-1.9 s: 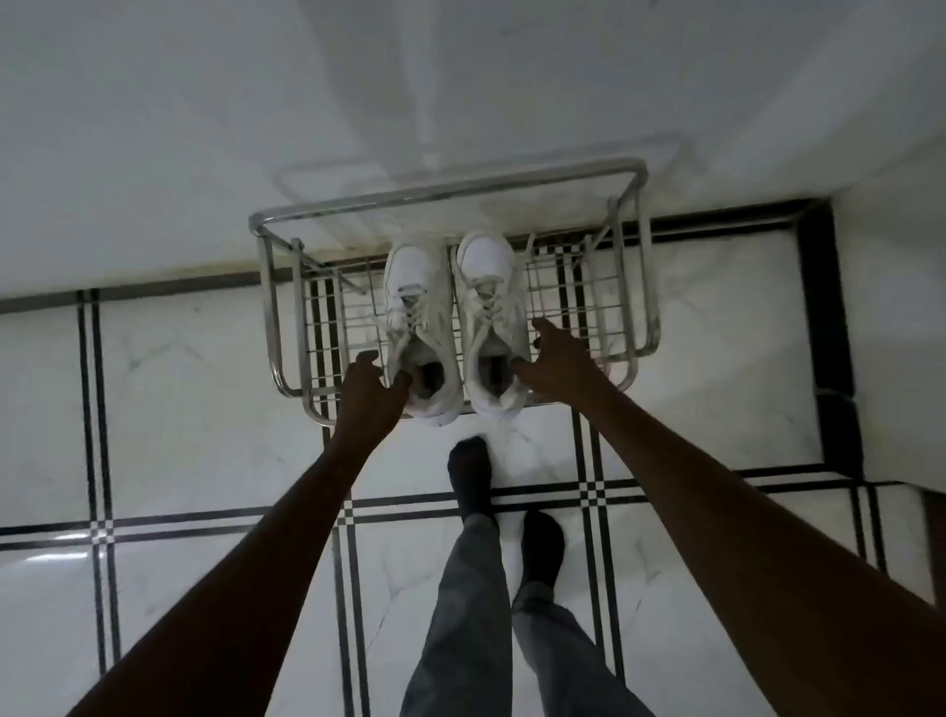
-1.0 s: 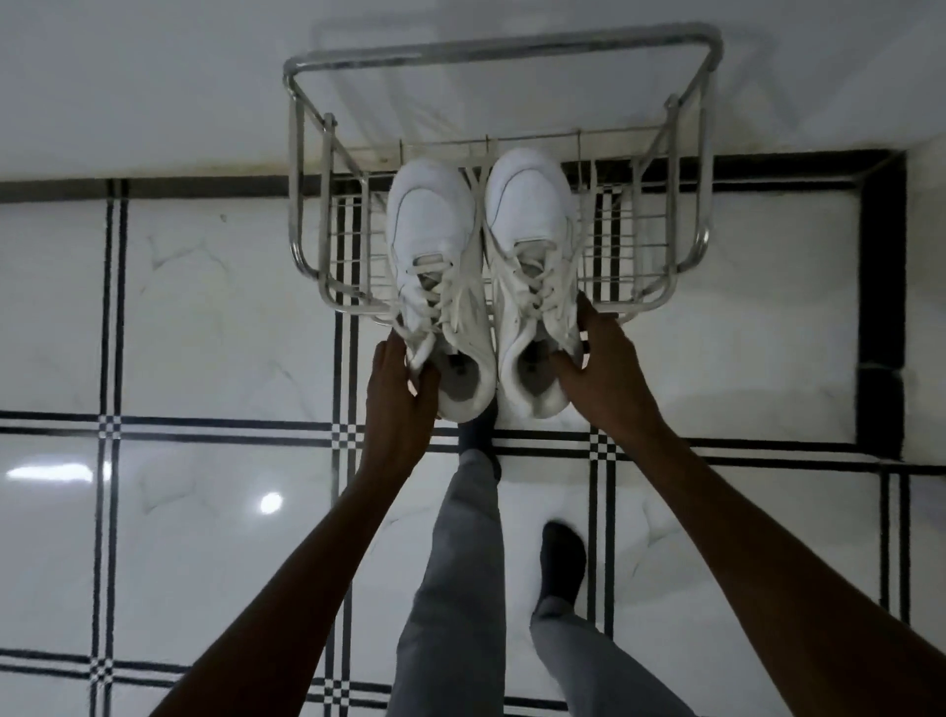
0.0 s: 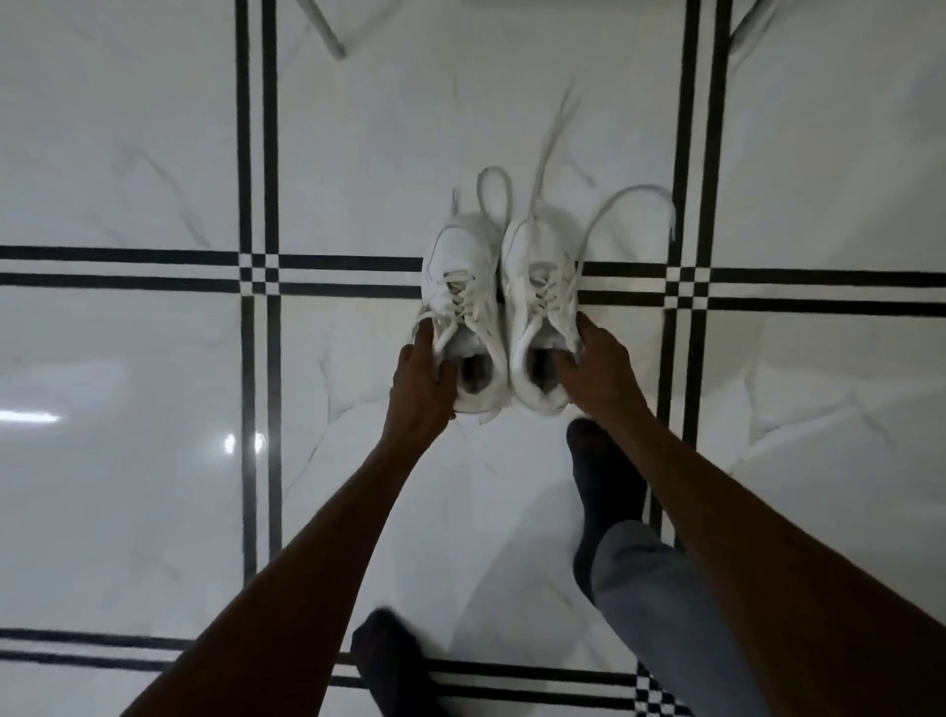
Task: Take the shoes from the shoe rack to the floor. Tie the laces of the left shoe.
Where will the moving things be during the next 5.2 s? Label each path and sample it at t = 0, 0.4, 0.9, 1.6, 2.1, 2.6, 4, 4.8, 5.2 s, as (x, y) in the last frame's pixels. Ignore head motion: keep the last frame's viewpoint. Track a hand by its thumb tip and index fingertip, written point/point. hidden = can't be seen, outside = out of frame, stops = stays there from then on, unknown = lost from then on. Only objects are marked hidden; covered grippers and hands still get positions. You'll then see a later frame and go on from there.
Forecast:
white sneaker: (466, 315) (458, 320) (451, 328) (430, 338) (434, 342) (441, 326) (441, 327) (442, 324) (433, 341)
left hand: (452, 361)/(432, 318) (466, 350)/(416, 298) (420, 321)/(373, 267) (352, 281)/(272, 208) (437, 338)/(434, 321) (432, 314)/(425, 307) (423, 315)/(420, 307) (418, 305)/(412, 306) (378, 247)/(397, 253)
right hand: (557, 352)/(565, 322) (542, 331)/(565, 301) (466, 303)/(462, 317) (461, 271)/(461, 287) (431, 285)/(454, 299) (448, 299)/(466, 309) (447, 315)/(454, 312) (447, 300)/(456, 307) (437, 266)/(421, 265)

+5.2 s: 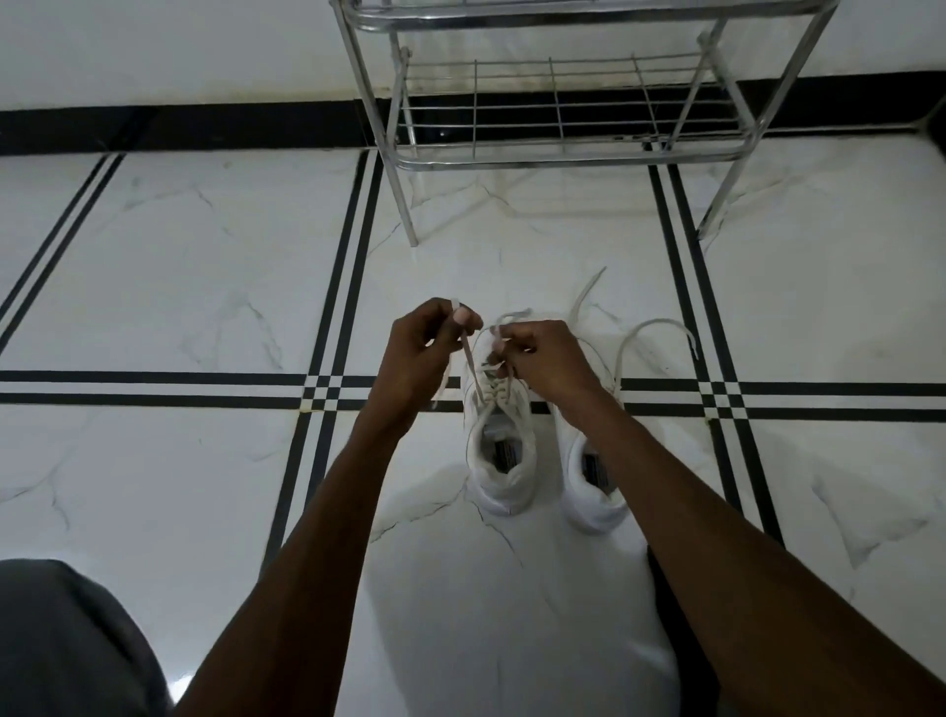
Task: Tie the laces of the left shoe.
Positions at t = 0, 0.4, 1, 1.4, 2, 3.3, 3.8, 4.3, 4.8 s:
left hand: (465, 313)/(476, 325) (472, 317)/(486, 353) (477, 328)/(492, 353) (475, 342)/(486, 358) (484, 361)/(481, 357) (467, 411)/(465, 414) (464, 407)/(471, 400) (427, 416)/(440, 410) (460, 406)/(476, 401)
right hand: (504, 349)/(489, 349) (462, 347)/(469, 371) (484, 338)/(503, 372) (497, 378)/(508, 385) (498, 350)/(506, 346) (531, 393)/(519, 398) (520, 400)/(521, 401) (554, 403)/(547, 410) (520, 400)/(517, 404)

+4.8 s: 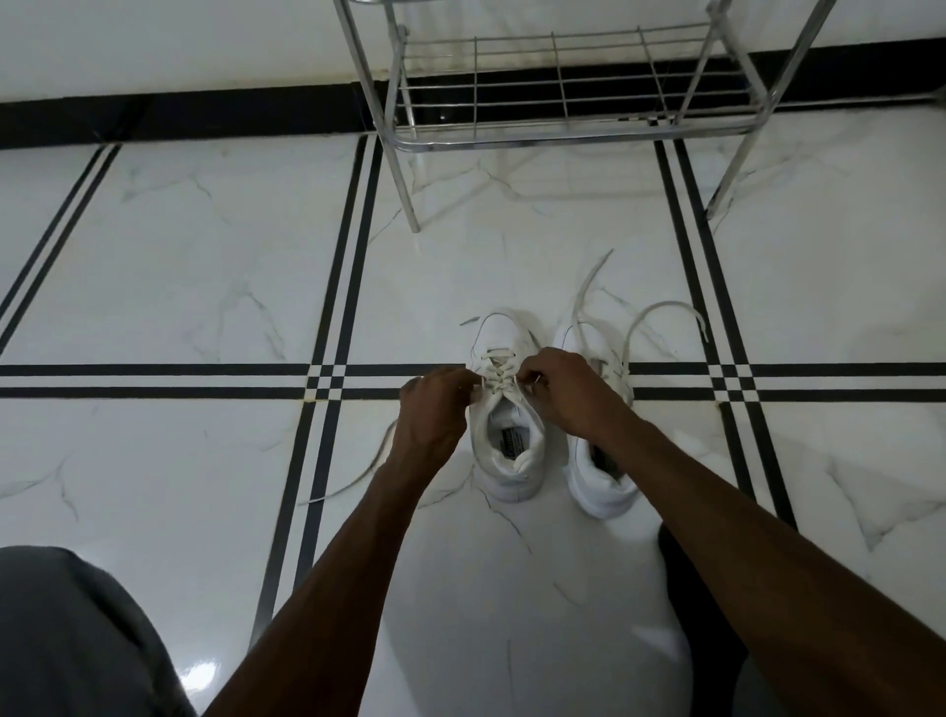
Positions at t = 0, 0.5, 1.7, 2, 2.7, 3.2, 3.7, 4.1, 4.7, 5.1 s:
left hand: (465, 394)/(481, 388) (444, 406)/(466, 382) (439, 410)/(462, 410) (433, 340)/(462, 369) (468, 343)/(492, 321) (484, 352)/(465, 313) (469, 338)/(474, 323) (487, 352)/(494, 338) (426, 384)/(430, 397) (430, 369)/(468, 377)
right hand: (527, 386)/(523, 391) (532, 384)/(531, 388) (542, 393)/(545, 401) (525, 326)/(521, 356) (501, 334)/(511, 328) (489, 333)/(492, 335) (506, 350)/(501, 347) (499, 343)/(504, 340) (582, 359)/(590, 357) (560, 345)/(556, 336)

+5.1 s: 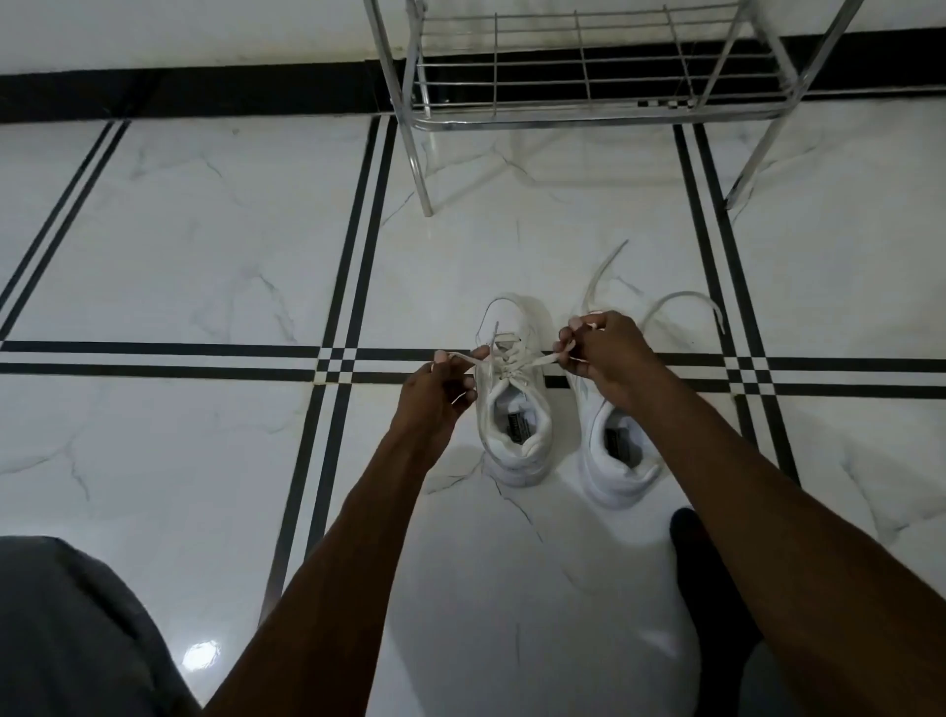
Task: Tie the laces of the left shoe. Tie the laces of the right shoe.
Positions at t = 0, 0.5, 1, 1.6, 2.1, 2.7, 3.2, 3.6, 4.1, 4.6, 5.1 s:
white sneaker: (511, 390) (509, 393) (509, 393) (511, 393) (509, 394) (456, 388) (451, 378) stops
white sneaker: (612, 409) (612, 409) (612, 409) (612, 409) (612, 409) (612, 409) (613, 404) (623, 405) (592, 395) (589, 397) (585, 391)
left hand: (443, 353)/(482, 362) (436, 367)/(443, 374) (447, 374)/(434, 358) (472, 388)/(478, 371) (459, 401)/(469, 394) (400, 346)/(431, 364) (530, 335)/(536, 342) (618, 380)/(603, 374) (557, 363)/(552, 369) (554, 355)/(547, 358) (566, 333)/(552, 353)
right hand: (576, 332)/(572, 323) (578, 354)/(562, 338) (557, 342)/(546, 325) (541, 371)/(547, 387) (556, 377)/(557, 390) (490, 373)/(485, 362) (592, 343)/(596, 341) (618, 377)/(627, 389) (577, 381)/(591, 372) (606, 364)/(612, 365) (592, 339)/(596, 352)

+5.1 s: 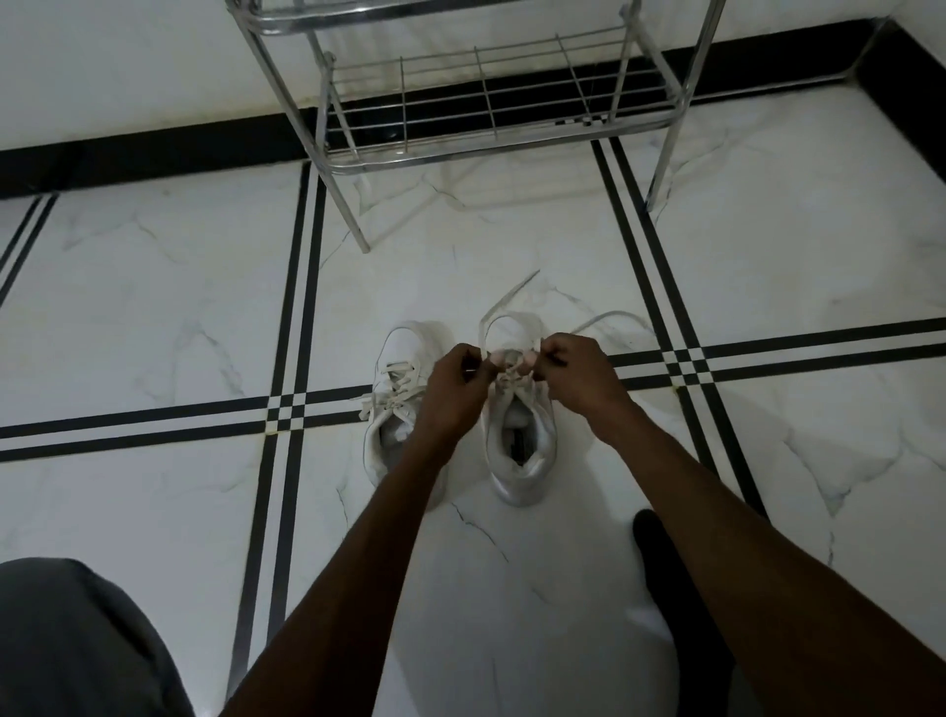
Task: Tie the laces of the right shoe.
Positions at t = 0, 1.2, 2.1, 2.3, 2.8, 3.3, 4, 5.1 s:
left hand: (498, 353)/(489, 373) (489, 338)/(493, 326) (490, 390)/(498, 373) (491, 385)/(498, 384) (453, 410)/(464, 403) (482, 392)/(497, 384) (477, 402)/(479, 401) (468, 316)/(490, 350)
right hand: (525, 354)/(531, 367) (510, 330)/(518, 322) (543, 377)/(543, 353) (546, 375)/(538, 377) (572, 405)/(564, 403) (545, 390)/(540, 392) (567, 396)/(546, 391) (548, 319)/(526, 332)

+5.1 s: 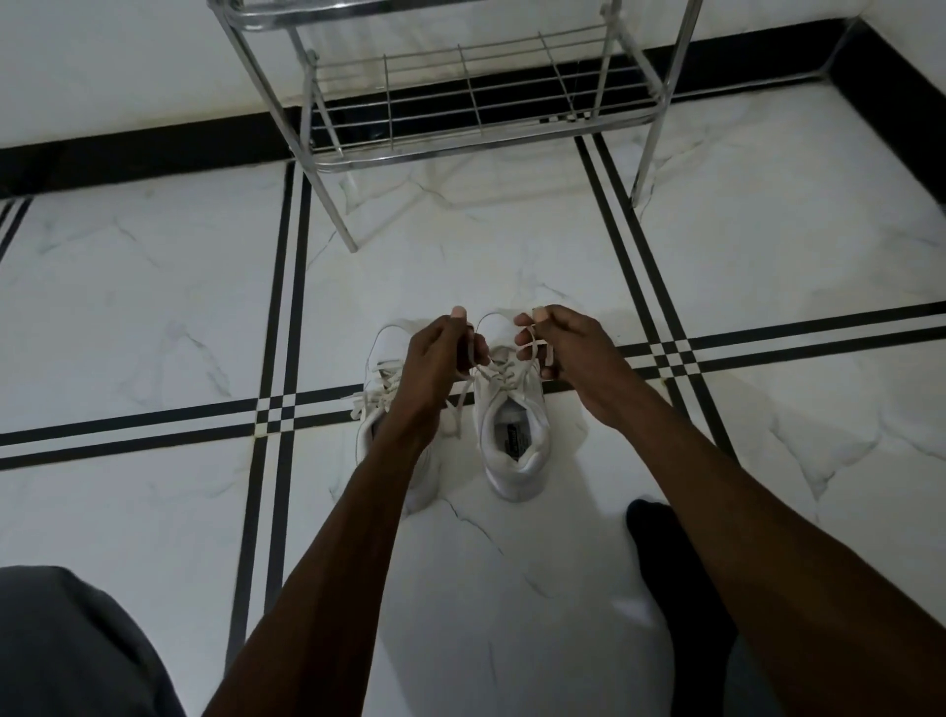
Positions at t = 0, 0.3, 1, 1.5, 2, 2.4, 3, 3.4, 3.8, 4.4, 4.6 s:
left hand: (459, 311)/(482, 344) (477, 332)/(493, 328) (489, 346)/(494, 348) (479, 354)/(480, 353) (476, 349)/(497, 327) (480, 356)/(494, 350) (429, 400)/(443, 397) (433, 386)/(444, 372) (460, 392)/(473, 398) (449, 385)/(455, 383) (389, 378)/(387, 376)
right hand: (538, 313)/(517, 326) (524, 344)/(511, 313) (501, 344)/(497, 344) (503, 345)/(500, 341) (506, 344)/(507, 341) (546, 349)/(559, 350) (591, 375)/(603, 386) (571, 363)/(579, 338) (535, 386)/(536, 385) (527, 397)/(549, 380) (510, 440)/(512, 410)

